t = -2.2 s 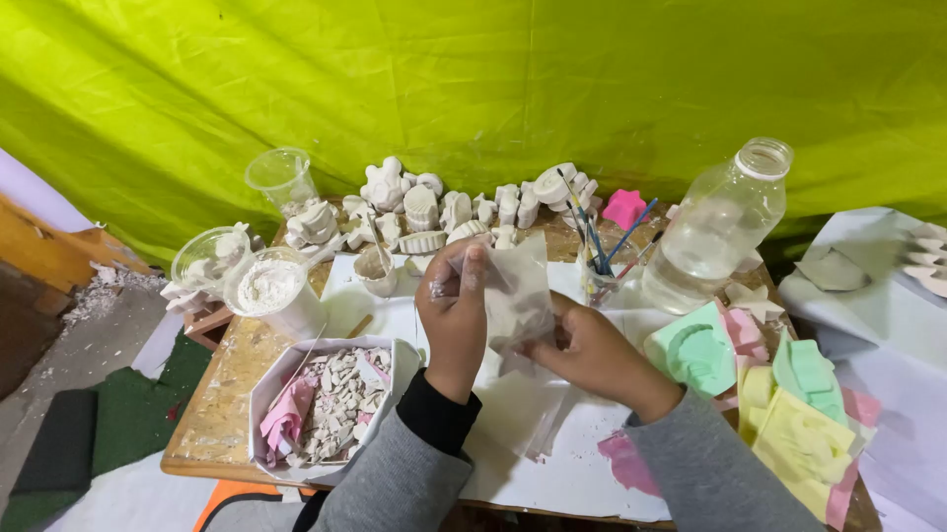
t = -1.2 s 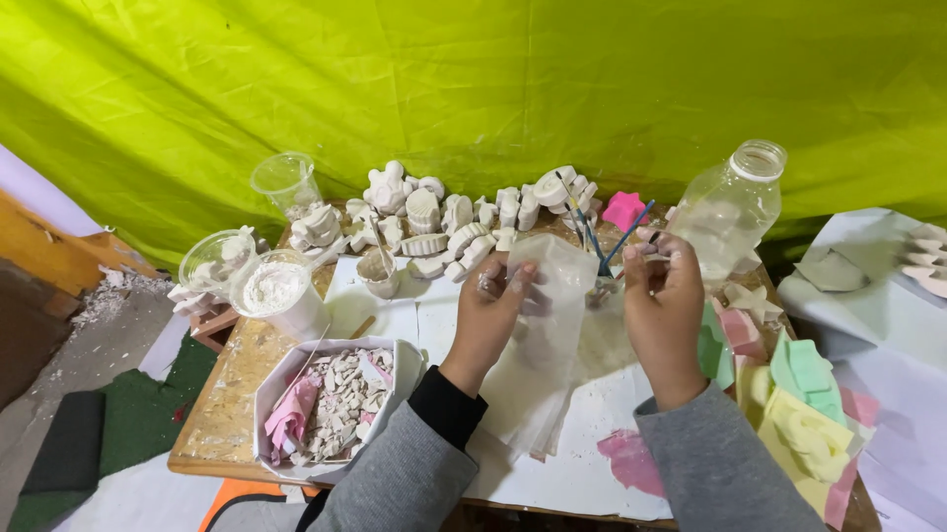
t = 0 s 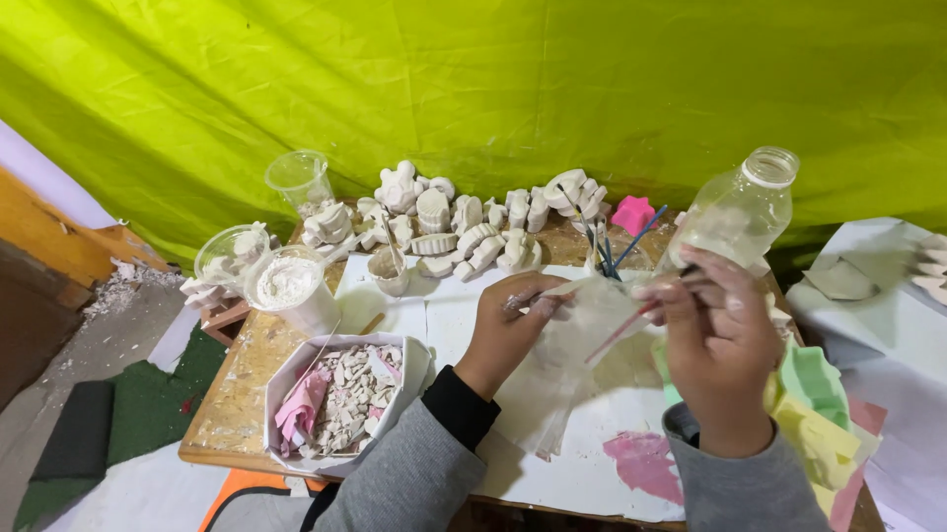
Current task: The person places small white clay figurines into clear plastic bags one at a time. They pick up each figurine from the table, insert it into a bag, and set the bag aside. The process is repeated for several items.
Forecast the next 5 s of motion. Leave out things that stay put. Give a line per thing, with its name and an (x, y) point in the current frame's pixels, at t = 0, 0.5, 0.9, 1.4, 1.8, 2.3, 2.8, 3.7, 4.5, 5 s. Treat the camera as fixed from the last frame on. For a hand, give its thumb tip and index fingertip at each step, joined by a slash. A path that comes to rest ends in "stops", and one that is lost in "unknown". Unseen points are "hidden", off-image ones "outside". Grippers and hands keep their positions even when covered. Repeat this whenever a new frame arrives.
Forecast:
clear plastic bag with a white figurine: (587, 328) (574, 332) (571, 333) (564, 326) (571, 323) (570, 316) (568, 315) (578, 322) (587, 334) (589, 334)
red paintbrush: (633, 319) (583, 327) (566, 336) (559, 340) (565, 338) (564, 336) (564, 334) (571, 341) (575, 349) (574, 349)
small paint tube: hidden hidden hidden hidden hidden hidden (615, 293) (657, 284) (632, 288) (649, 283)
left hand: (554, 296)/(570, 292) (562, 298)/(570, 292) (569, 297)/(577, 286) (566, 313)/(555, 267) (564, 302)/(546, 293) (558, 292)/(544, 282) (557, 291)/(545, 279) (563, 305)/(548, 285) (585, 322)/(563, 301) (585, 324)/(567, 299)
right hand: (669, 288)/(686, 256) (600, 293)/(605, 291) (577, 311)/(581, 306) (579, 318)/(585, 312) (646, 269)/(627, 258) (604, 302)/(614, 277) (606, 301)/(604, 277) (639, 276)/(642, 267) (654, 277)/(669, 284) (675, 275)/(693, 286)

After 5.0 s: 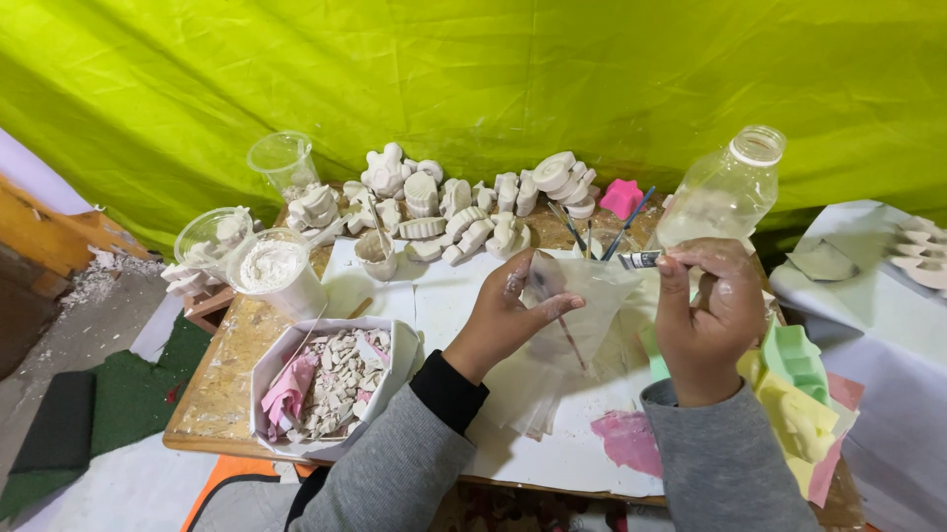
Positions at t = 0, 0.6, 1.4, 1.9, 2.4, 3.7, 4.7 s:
small paint tube: (641, 260) (619, 269) (590, 326) hidden hidden hidden hidden
left hand: (576, 303)/(558, 278) (579, 300)/(560, 281) (566, 291)/(547, 275) (551, 271)/(545, 274) (557, 272)/(550, 275) (553, 275)/(544, 272) (537, 262)/(543, 252)
right hand: (666, 252)/(684, 262) (633, 257)/(646, 263) (587, 288)/(588, 279) (592, 328)/(616, 333) (584, 332)/(591, 311) (630, 278)/(626, 280) (608, 297)/(614, 266)

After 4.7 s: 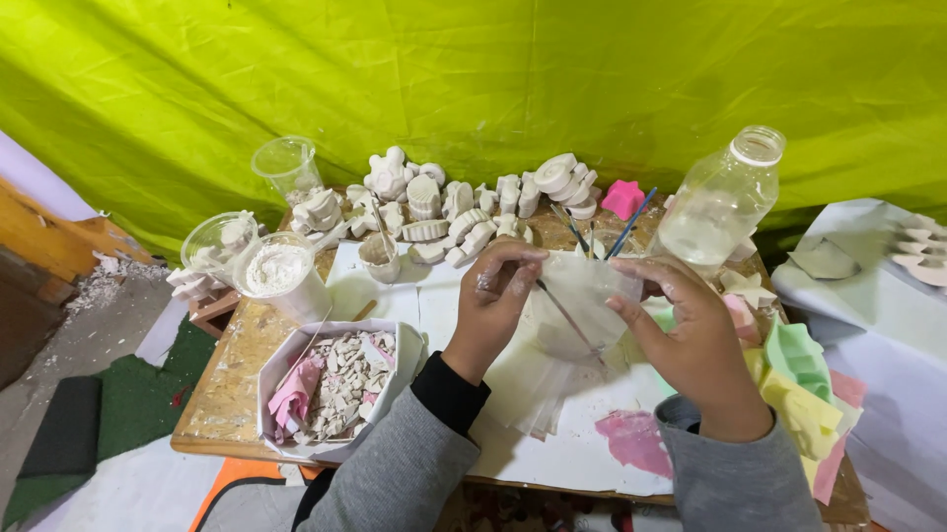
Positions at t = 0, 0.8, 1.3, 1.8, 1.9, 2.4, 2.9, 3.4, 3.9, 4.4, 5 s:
clear plastic bag with a white figurine: (582, 307) (585, 312) (575, 312) (573, 313) (573, 313) (587, 322) (578, 324) (568, 326) (563, 321) (567, 325) (576, 319)
red paintbrush: (568, 318) (573, 319) (566, 319) (566, 319) (566, 319) (577, 328) (574, 323) (574, 319) (575, 315) (576, 312) (589, 304)
left hand: (540, 263)/(545, 253) (559, 269)/(552, 271) (545, 263)/(534, 257) (536, 254)/(547, 249) (539, 258)/(551, 252) (583, 290)/(563, 289) (575, 287)/(554, 289) (577, 297)/(556, 280) (589, 313)/(596, 307) (583, 298)/(587, 303) (570, 299)/(574, 291)
right hand: (610, 297)/(616, 266) (627, 283)/(633, 273) (601, 320)/(608, 283) (617, 305)/(614, 297) (624, 302)/(615, 294) (632, 294)/(628, 273) (560, 357)/(577, 284) (568, 339)/(580, 352) (570, 332)/(568, 339) (571, 328)/(557, 335) (565, 315)/(596, 343)

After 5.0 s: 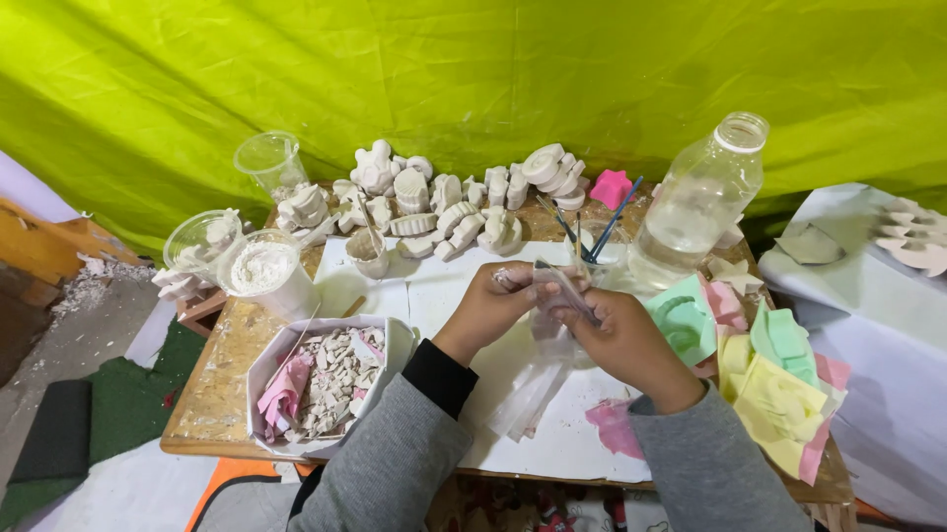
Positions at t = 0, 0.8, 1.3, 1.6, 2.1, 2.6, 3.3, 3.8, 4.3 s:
clear plastic bag with a white figurine: (558, 310) (614, 277) (863, 73) (684, 104) (619, 175) stops
red paintbrush: (571, 296) (646, 275) (692, 135) (708, 87) (628, 158) stops
left hand: (556, 290)/(559, 282) (513, 259)/(554, 249) (501, 240)/(538, 259) (502, 240)/(534, 261) (506, 237)/(536, 262) (500, 237)/(533, 260) (486, 232)/(488, 236) (486, 233)/(485, 236) (497, 237)/(495, 241)
right hand: (550, 306)/(581, 334) (643, 304)/(636, 316) (911, 74)/(907, 43) (709, 109)/(710, 112) (633, 171)/(632, 183) (699, 174)/(681, 154) (900, 336)/(912, 317) (515, 405)/(514, 358) (528, 373)/(528, 356)

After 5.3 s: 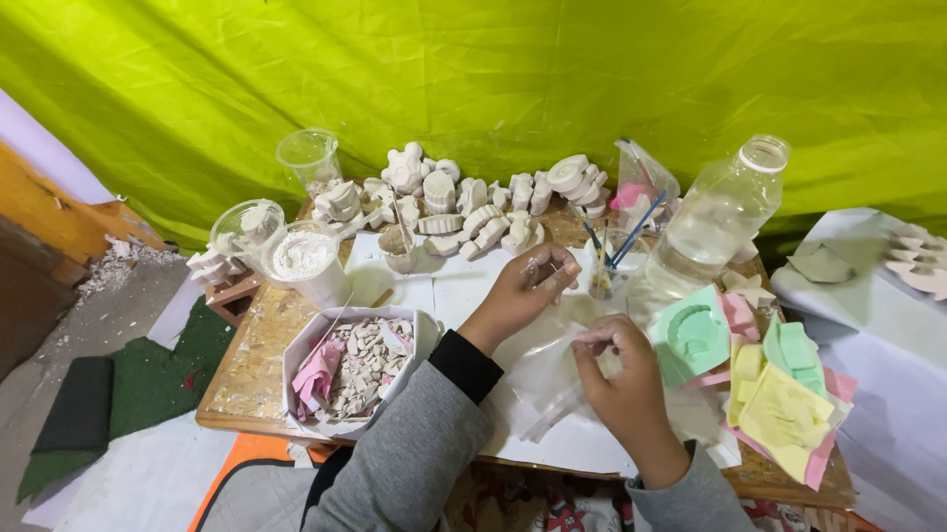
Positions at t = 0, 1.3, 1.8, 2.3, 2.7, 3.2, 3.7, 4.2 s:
clear plastic bag: (559, 322) (458, 205) (452, 191) (459, 200) (463, 199) (462, 198) (463, 215) (461, 204)
left hand: (574, 271)/(570, 273) (445, 223)/(444, 226) (440, 225)/(428, 228) (449, 228)/(440, 231) (451, 228)/(442, 232) (452, 225)/(446, 230) (448, 218)/(444, 227) (456, 226)/(457, 236)
right hand: (580, 345)/(581, 345) (558, 332)/(561, 318) (507, 213)/(516, 201) (537, 203)/(543, 195) (532, 205)/(537, 193) (542, 195)/(544, 190) (531, 188)/(532, 181) (510, 232)/(511, 218)

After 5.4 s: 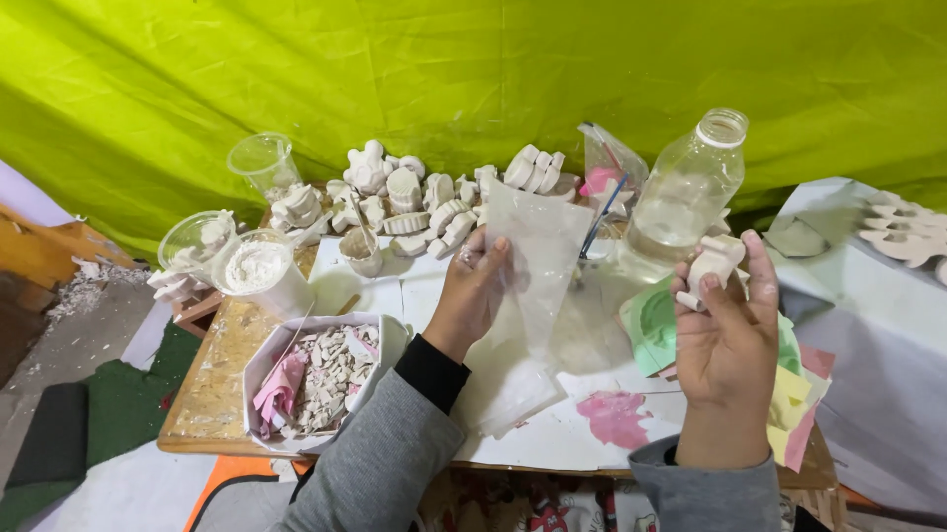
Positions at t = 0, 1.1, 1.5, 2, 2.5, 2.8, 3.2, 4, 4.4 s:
clear plastic bag: (536, 263) (576, 277) (580, 287) (568, 299) (571, 307) (570, 307) (567, 310) (563, 307) (565, 303)
white clay figurine: (712, 269) (654, 279) (643, 280) (619, 309) (604, 298) (588, 306) (570, 308) stops
left hand: (506, 242)/(503, 248) (557, 286)/(541, 265) (564, 300)/(552, 275) (557, 290)/(551, 272) (565, 299)/(564, 277) (562, 295)/(562, 283) (555, 286)/(561, 285) (549, 276)/(547, 266) (540, 269)/(538, 264)
right hand: (707, 282)/(747, 238) (660, 295)/(700, 256) (630, 299)/(671, 276) (599, 323)/(635, 300) (591, 320)/(628, 299) (575, 324)/(607, 307) (566, 322)/(576, 306) (538, 346)/(570, 296) (584, 309)/(595, 311)

